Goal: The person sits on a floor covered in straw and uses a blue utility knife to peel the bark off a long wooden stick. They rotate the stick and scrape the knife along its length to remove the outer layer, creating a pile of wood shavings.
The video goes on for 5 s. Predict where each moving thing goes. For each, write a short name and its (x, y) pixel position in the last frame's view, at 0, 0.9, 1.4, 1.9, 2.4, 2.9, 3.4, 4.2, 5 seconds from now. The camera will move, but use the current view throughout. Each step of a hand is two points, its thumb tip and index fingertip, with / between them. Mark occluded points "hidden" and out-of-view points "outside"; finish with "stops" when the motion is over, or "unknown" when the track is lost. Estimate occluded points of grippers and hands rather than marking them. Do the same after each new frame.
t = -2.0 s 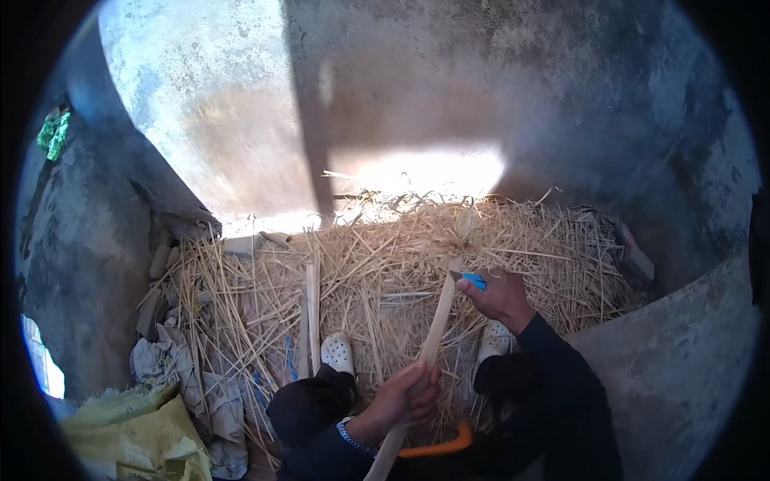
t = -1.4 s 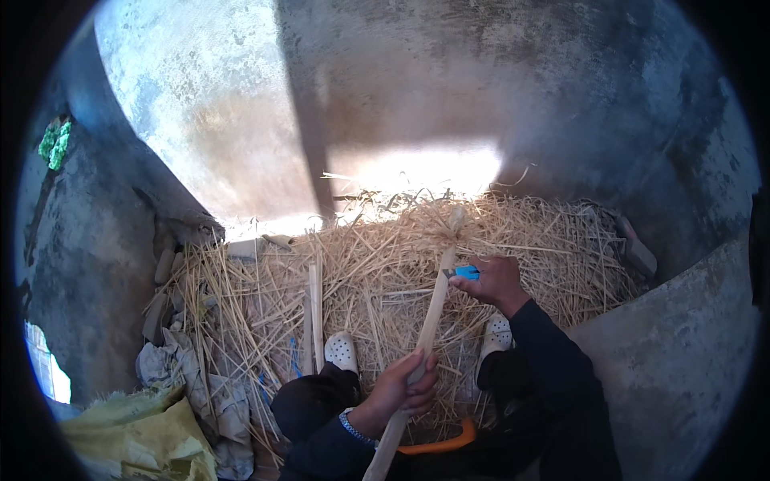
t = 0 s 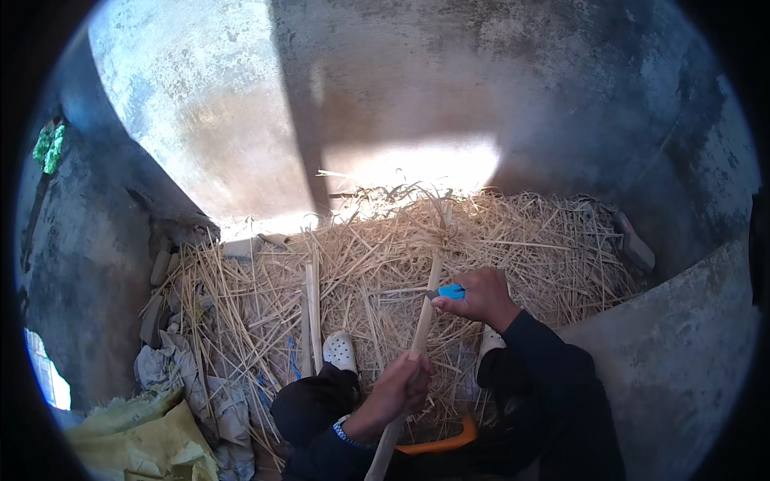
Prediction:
long flat wooden stick: (421, 339) (416, 335) (429, 341) (423, 341) (396, 323) (399, 334) (361, 234) (411, 283) (430, 312)
blue utility knife: (450, 292) (452, 306) (471, 269) (449, 297) (486, 279) (434, 348) (508, 269) (509, 269) (476, 294)
left hand: (416, 355)/(428, 370) (409, 347)/(428, 359) (424, 360)/(442, 363) (427, 364)/(436, 356) (393, 326)/(417, 327) (403, 252)/(427, 257) (308, 87)/(342, 100) (296, 333)/(316, 305) (414, 373)/(393, 358)
right hand: (434, 306)/(466, 296) (435, 313)/(467, 312) (449, 276)/(479, 282) (432, 300)/(467, 302) (461, 275)/(480, 293) (410, 360)/(409, 370) (483, 265)/(469, 279) (486, 256)/(484, 274) (447, 301)/(445, 310)

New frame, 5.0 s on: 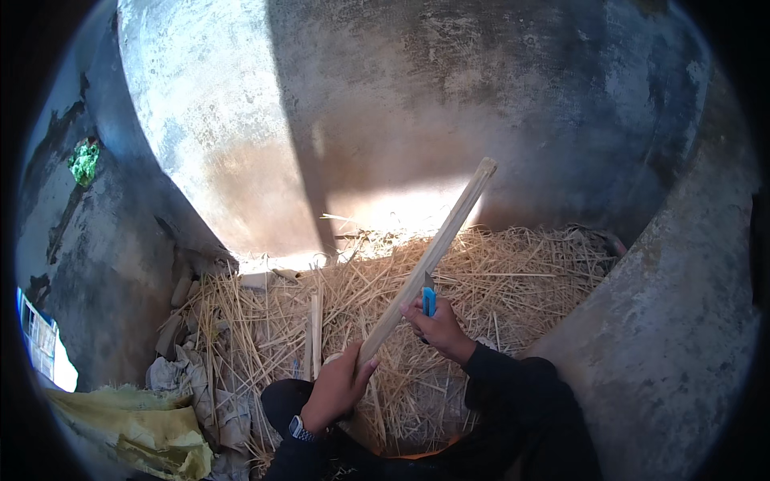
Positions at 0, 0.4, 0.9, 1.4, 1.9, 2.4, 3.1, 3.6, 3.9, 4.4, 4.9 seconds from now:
long flat wooden stick: (392, 316) (397, 315) (390, 319) (383, 328) (384, 326) (384, 329) (389, 338) (396, 345) (382, 326) stops
blue utility knife: (430, 302) (430, 297) (416, 311) (410, 317) (415, 305) (419, 302) (448, 269) (498, 245) (405, 324) (408, 305) (419, 288)
left hand: (376, 364)/(363, 354) (390, 341)/(401, 349) (393, 326)/(402, 326) (384, 340)/(381, 328) (383, 342)/(381, 327) (381, 348)/(380, 332) (383, 359)/(380, 342) (389, 359)/(403, 358) (374, 335)/(390, 341) (377, 336)/(391, 334) (381, 343)/(393, 345)
right hand: (403, 306)/(405, 315) (406, 302)/(406, 315) (402, 321)/(433, 319) (395, 327)/(430, 322) (401, 310)/(434, 310) (402, 314)/(435, 314) (433, 272)/(461, 279) (480, 236)/(502, 259) (390, 335)/(427, 328) (392, 317)/(427, 312) (403, 298)/(437, 296)

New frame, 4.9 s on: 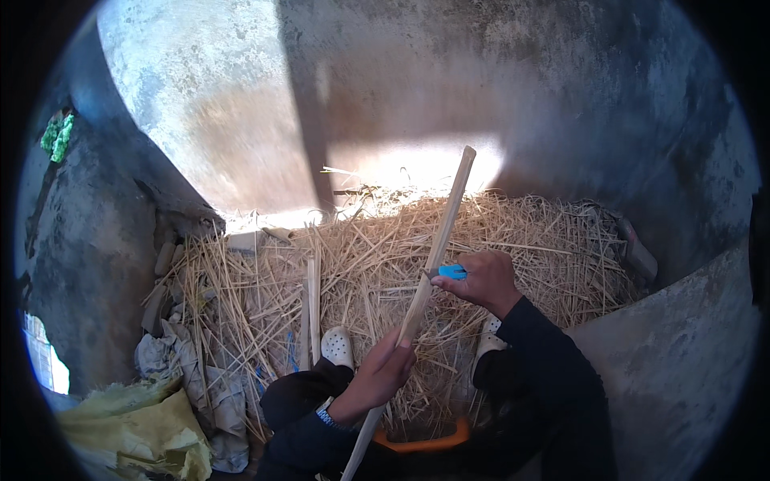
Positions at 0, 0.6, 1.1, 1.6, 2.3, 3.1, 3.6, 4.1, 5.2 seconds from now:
long flat wooden stick: (411, 322) (417, 330) (449, 357) (451, 330) (414, 300) (412, 306) (429, 316) (460, 338) (379, 320)
blue utility knife: (450, 272) (463, 258) (489, 240) (514, 222) (452, 283) (435, 291) (475, 245) (544, 216) (461, 288)
left hand: (409, 342)/(420, 342) (414, 353)/(425, 350) (432, 386)/(444, 385) (437, 358)/(454, 367) (406, 344)/(412, 344) (403, 357)/(404, 347) (419, 363)/(419, 359) (417, 408)/(421, 398) (371, 350)/(385, 348)
right hand: (432, 285)/(469, 280) (446, 270)/(479, 269) (549, 211)/(552, 240) (497, 211)/(491, 229) (438, 289)/(463, 292) (422, 294)/(457, 294) (464, 252)/(494, 249) (550, 206)/(559, 225) (438, 287)/(463, 297)

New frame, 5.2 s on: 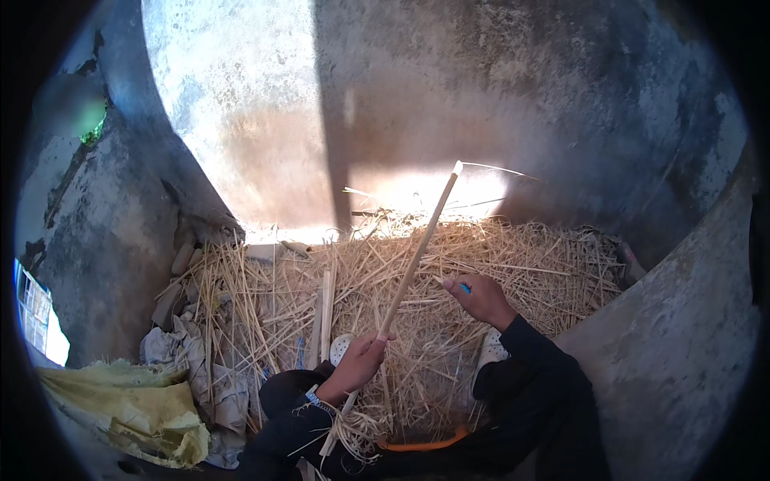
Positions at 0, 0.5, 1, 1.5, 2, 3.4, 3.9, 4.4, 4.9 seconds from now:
long flat wooden stick: (392, 313) (429, 306) (426, 309) (425, 310) (456, 325) (439, 304) (436, 321) (417, 340) (429, 317)
blue utility knife: (464, 289) (451, 287) (444, 299) (458, 283) (538, 231) (458, 280) (462, 268) (519, 232) (452, 280)
left hand: (384, 338)/(396, 340) (427, 326)/(433, 328) (419, 335)/(420, 338) (417, 340)/(418, 333) (422, 379)/(425, 375) (428, 364)/(434, 359) (422, 388)/(427, 384) (403, 406)/(414, 406) (412, 397)/(421, 393)
right hand: (445, 284)/(467, 298) (436, 295)/(464, 299) (434, 296)/(463, 300) (443, 292)/(473, 297) (525, 227)/(540, 248) (442, 298)/(476, 282) (446, 285)/(481, 273) (508, 230)/(522, 255) (440, 294)/(472, 285)

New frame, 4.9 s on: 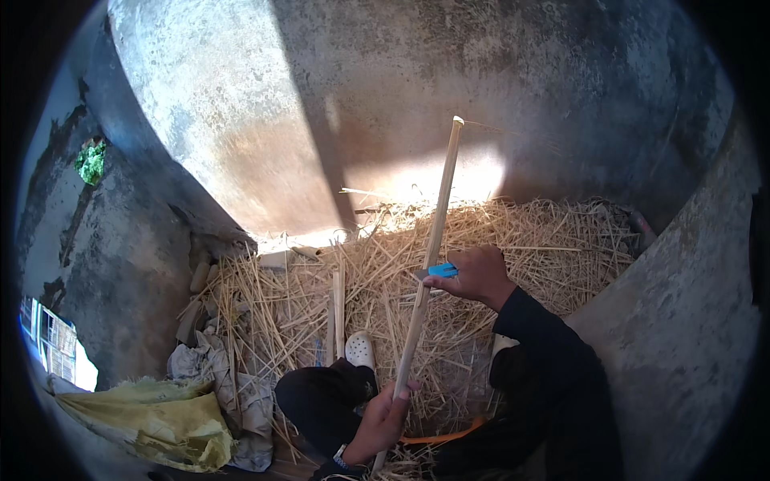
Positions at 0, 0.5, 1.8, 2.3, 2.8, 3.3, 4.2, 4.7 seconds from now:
long flat wooden stick: (419, 310) (418, 309) (418, 290) (433, 302) (421, 282) (416, 279) (433, 294) (437, 301)
blue utility knife: (440, 271) (444, 272) (478, 232) (462, 250) (453, 274) (447, 279) (472, 248) (471, 248)
left hand: (406, 392)/(417, 388) (400, 396)/(411, 391) (400, 358)/(420, 363) (434, 339)/(436, 348) (420, 301)/(416, 322) (417, 312)/(412, 334) (440, 328)/(437, 346) (436, 341)/(432, 355)
right hand: (427, 287)/(464, 274) (428, 290)/(462, 275) (461, 231)/(468, 255) (440, 253)/(451, 272) (437, 283)/(471, 277) (428, 297)/(465, 282) (452, 246)/(479, 260) (458, 260)/(486, 245)

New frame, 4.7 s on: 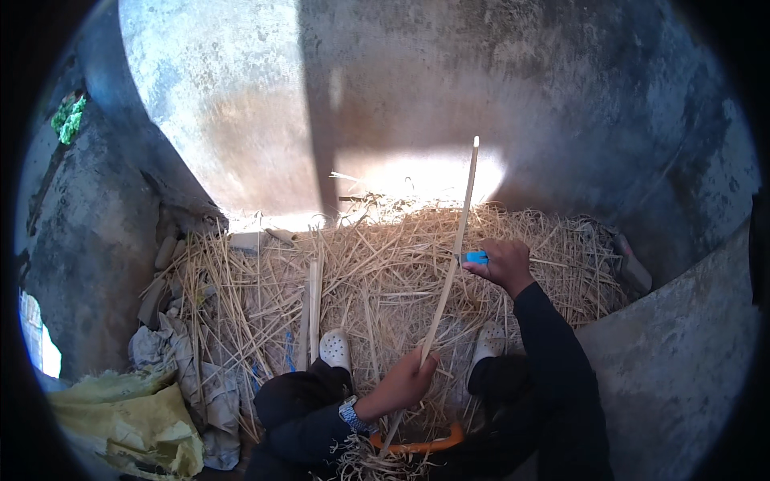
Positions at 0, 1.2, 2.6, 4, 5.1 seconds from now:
long flat wooden stick: (439, 313) (403, 339) (418, 342) (409, 329) (421, 324)
blue utility knife: (475, 257) (435, 284) (465, 254) (428, 326) (442, 319)
left hand: (437, 356)/(430, 369) (404, 401)/(397, 410) (412, 425)/(397, 423) (409, 383)/(418, 387) (423, 386)/(434, 386)
right hand: (461, 270)/(490, 256) (426, 296)/(453, 280) (445, 253)/(448, 271) (413, 349)/(450, 322) (427, 339)/(458, 319)

